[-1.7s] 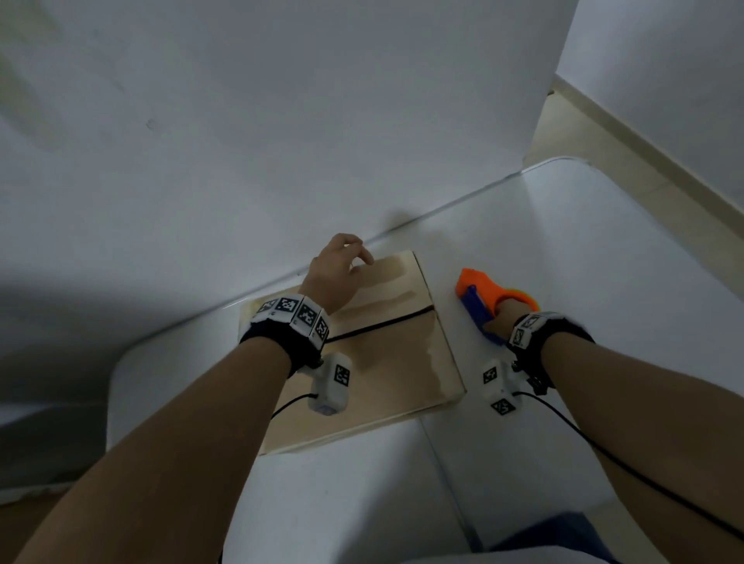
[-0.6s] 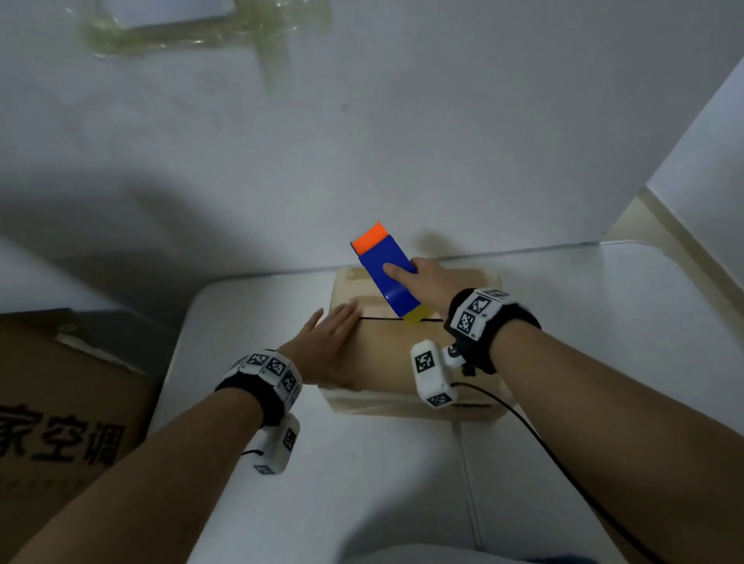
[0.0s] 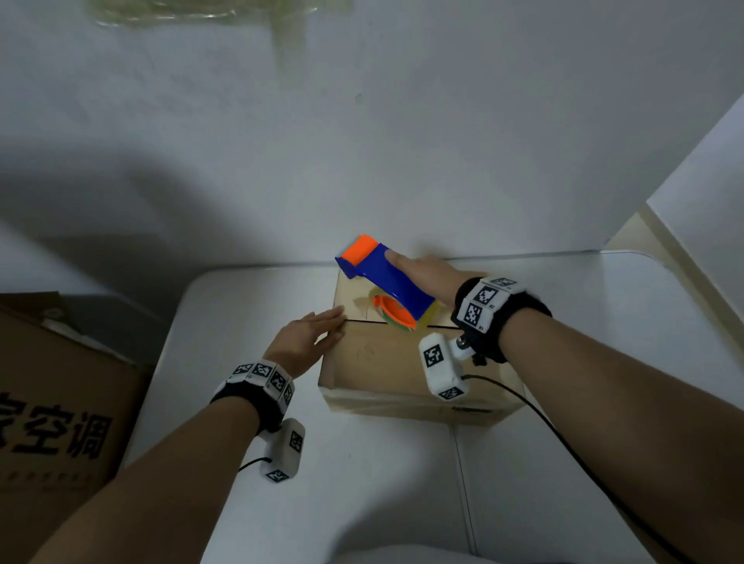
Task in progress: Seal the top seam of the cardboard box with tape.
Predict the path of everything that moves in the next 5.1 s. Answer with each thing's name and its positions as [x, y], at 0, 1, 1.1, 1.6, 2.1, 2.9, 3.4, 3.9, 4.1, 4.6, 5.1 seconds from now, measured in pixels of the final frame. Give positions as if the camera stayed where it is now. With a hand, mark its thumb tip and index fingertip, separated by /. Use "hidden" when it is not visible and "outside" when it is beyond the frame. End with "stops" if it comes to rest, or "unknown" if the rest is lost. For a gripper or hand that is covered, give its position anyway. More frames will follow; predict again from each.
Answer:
brown cardboard box: [418, 349] [418, 349] [418, 349] [418, 349] [418, 349] [418, 349] [418, 349] [418, 349] [418, 349] [419, 340] [378, 324]
blue and orange tape dispenser: [387, 283] [376, 306] [377, 307] [377, 305] [381, 302] [383, 308] [383, 309] [380, 312] [381, 313] [382, 313] [360, 273]
left hand: [339, 330]/[347, 313] [334, 292]/[335, 306] [336, 299]/[337, 309] [313, 297]/[319, 303] [308, 288]/[317, 299] [308, 311]/[310, 314] [333, 325]/[336, 331] [326, 334]/[325, 325] [336, 316]/[352, 310] [338, 314]/[348, 316] [311, 290]/[303, 273]
right hand: [384, 255]/[396, 287] [363, 288]/[398, 307] [364, 289]/[397, 308] [363, 286]/[401, 302] [371, 284]/[410, 297] [372, 296]/[406, 303] [370, 300]/[405, 305] [371, 302]/[406, 308] [372, 301]/[405, 307] [372, 300]/[408, 305] [366, 267]/[366, 254]

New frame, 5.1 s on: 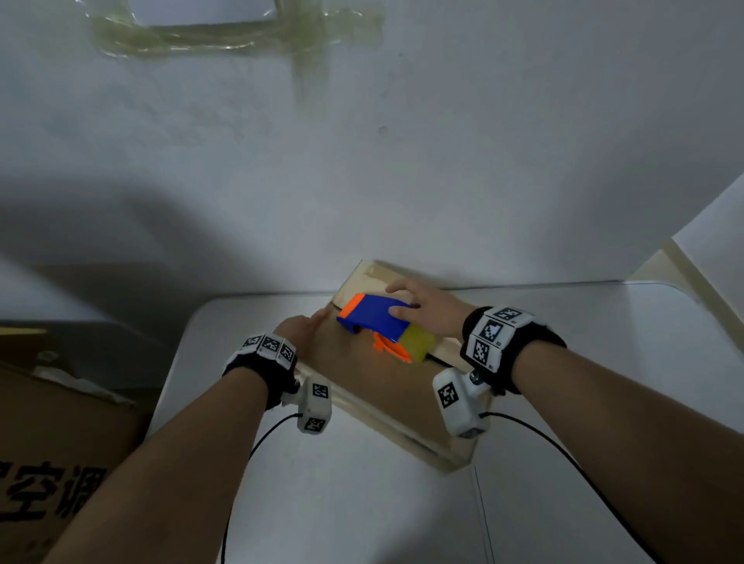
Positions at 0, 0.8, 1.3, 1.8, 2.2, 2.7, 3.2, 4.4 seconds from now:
brown cardboard box: [395, 363] [394, 358] [403, 367] [426, 365] [424, 364] [422, 362] [416, 360] [416, 358]
blue and orange tape dispenser: [386, 324] [418, 337] [418, 337] [418, 337] [418, 337] [418, 337] [418, 337] [449, 399]
left hand: [325, 328]/[316, 307] [352, 366]/[355, 381] [346, 380]/[350, 381] [424, 410]/[393, 355] [429, 445]/[412, 380] [421, 446]/[438, 405] [420, 442]/[436, 415] [422, 434]/[424, 418]
right hand: [387, 309]/[385, 292] [480, 342]/[492, 323] [481, 397]/[500, 372] [477, 430]/[520, 377] [471, 419]/[477, 381] [463, 422]/[473, 380] [438, 303]/[436, 317] [433, 345]/[430, 374]

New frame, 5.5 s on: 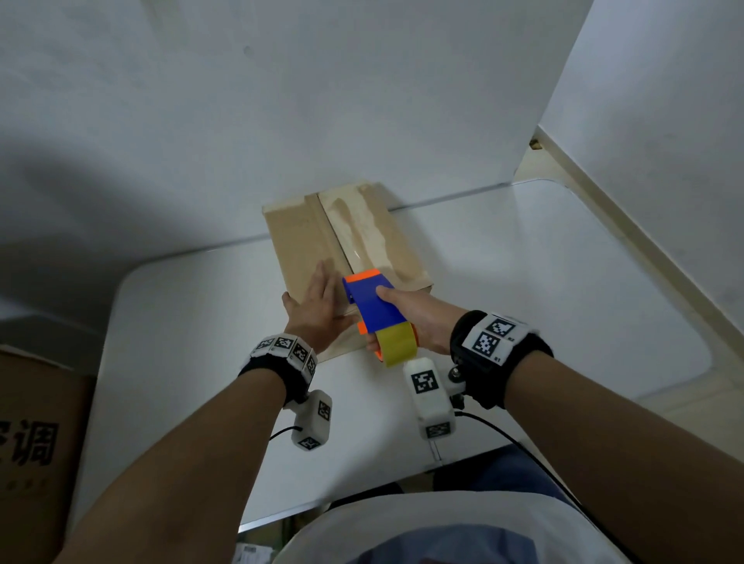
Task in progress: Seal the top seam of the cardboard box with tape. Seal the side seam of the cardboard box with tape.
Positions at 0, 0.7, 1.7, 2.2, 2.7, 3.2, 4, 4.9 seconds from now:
brown cardboard box: [345, 264] [353, 246] [353, 244] [350, 239] [351, 238] [346, 242] [344, 243] [351, 238]
blue and orange tape dispenser: [380, 315] [405, 327] [406, 338] [396, 322] [476, 293] [474, 279] stops
left hand: [358, 315]/[340, 272] [363, 290]/[344, 262] [367, 295]/[343, 259] [374, 288]/[374, 260] [369, 290]/[369, 266] [354, 249]/[356, 226] [344, 222]/[331, 199] [361, 306]/[375, 264]
right hand: [375, 288]/[366, 319] [404, 309]/[393, 339] [398, 318]/[398, 340] [389, 301]/[387, 323] [451, 292]/[464, 289] [407, 227]/[420, 226] [392, 242]/[416, 231] [444, 271]/[432, 263]

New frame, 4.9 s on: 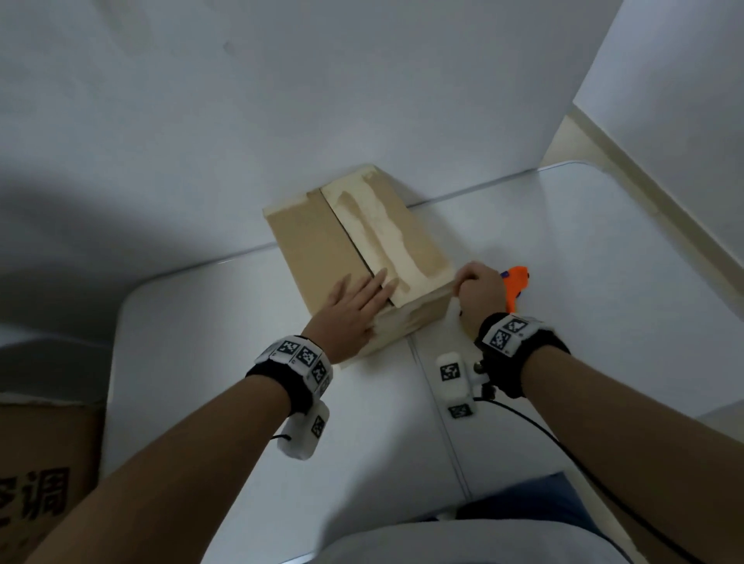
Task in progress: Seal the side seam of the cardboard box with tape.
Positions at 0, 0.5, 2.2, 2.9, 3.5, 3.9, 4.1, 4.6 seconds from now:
brown cardboard box: [360, 258] [362, 257] [362, 257] [343, 274] stops
blue and orange tape dispenser: [505, 293] [505, 293] [507, 285] [369, 304] [359, 318] [362, 324] [376, 322] [392, 322]
left hand: [376, 333]/[389, 285] [359, 340]/[389, 287] [366, 334]/[388, 288] [290, 271]/[314, 286] [302, 308]/[310, 310] [289, 316]/[297, 318] [264, 318]/[271, 322] [274, 344]/[273, 349]
right hand: [468, 291]/[454, 284] [394, 324]/[385, 326] [488, 280]/[494, 288] [351, 287]/[391, 309] [340, 304]/[380, 321] [336, 316]/[385, 320] [352, 315]/[399, 318] [365, 314]/[406, 313]

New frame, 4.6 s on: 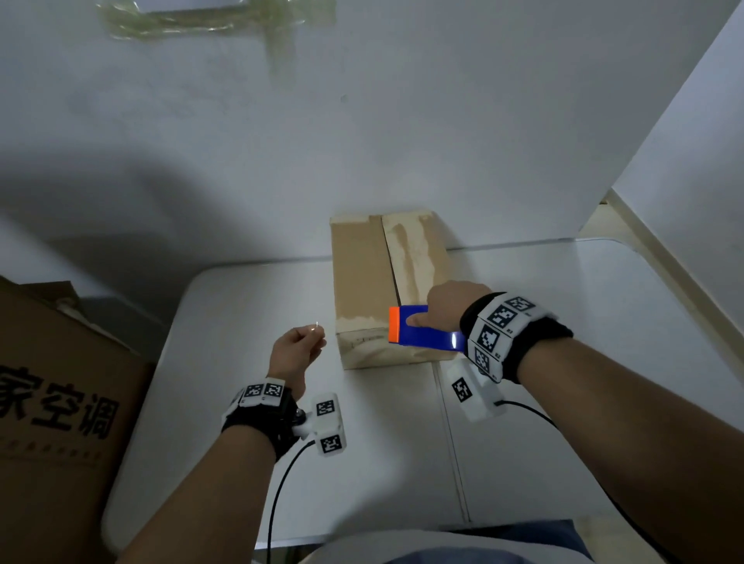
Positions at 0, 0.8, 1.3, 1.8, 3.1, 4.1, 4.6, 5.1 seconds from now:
left hand: [322, 330]/[321, 333] [317, 333]/[324, 332] [305, 336]/[319, 329] [349, 311]/[350, 309] [371, 332]/[359, 324] [328, 332]/[332, 338] [329, 328]/[325, 337] [330, 322]/[333, 330]
right hand: [408, 316]/[444, 321] [412, 312]/[436, 321] [409, 310]/[435, 320] [408, 309]/[432, 317] stops

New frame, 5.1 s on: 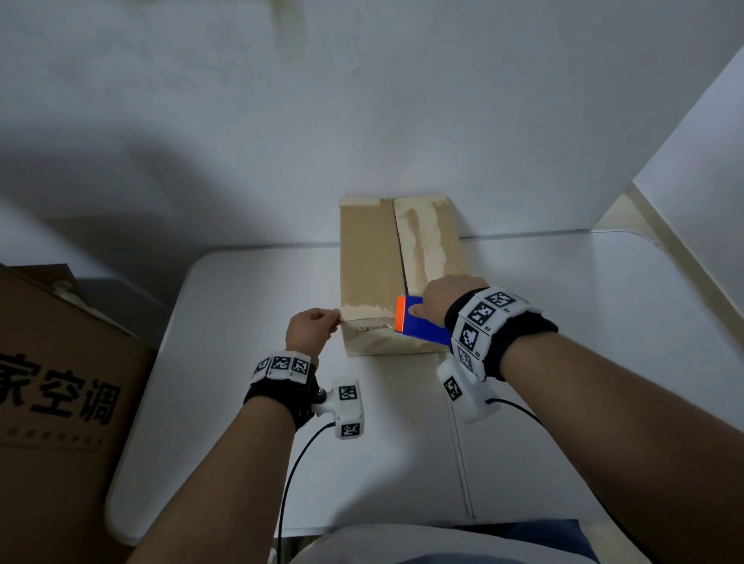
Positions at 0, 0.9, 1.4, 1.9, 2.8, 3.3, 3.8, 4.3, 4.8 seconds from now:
brown cardboard box: [402, 274] [386, 273] [388, 274] [396, 274] [398, 267] [399, 264] [402, 267] [417, 267] [425, 265]
blue and orange tape dispenser: [428, 319] [404, 321] [407, 323] [434, 328] [472, 325] [474, 325] [482, 327] [553, 340] [522, 327]
left hand: [336, 312]/[339, 320] [325, 300]/[318, 292] [357, 319]/[356, 312] [357, 322]/[349, 310] [406, 321]/[399, 315] [418, 320]/[408, 313] stops
right hand: [415, 302]/[442, 310] [390, 303]/[419, 315] [392, 307]/[425, 319] [417, 316]/[448, 326] [459, 306]/[493, 320] [453, 319]/[489, 320] [464, 326]/[502, 325] [529, 339]/[580, 342] [509, 322]/[541, 331]

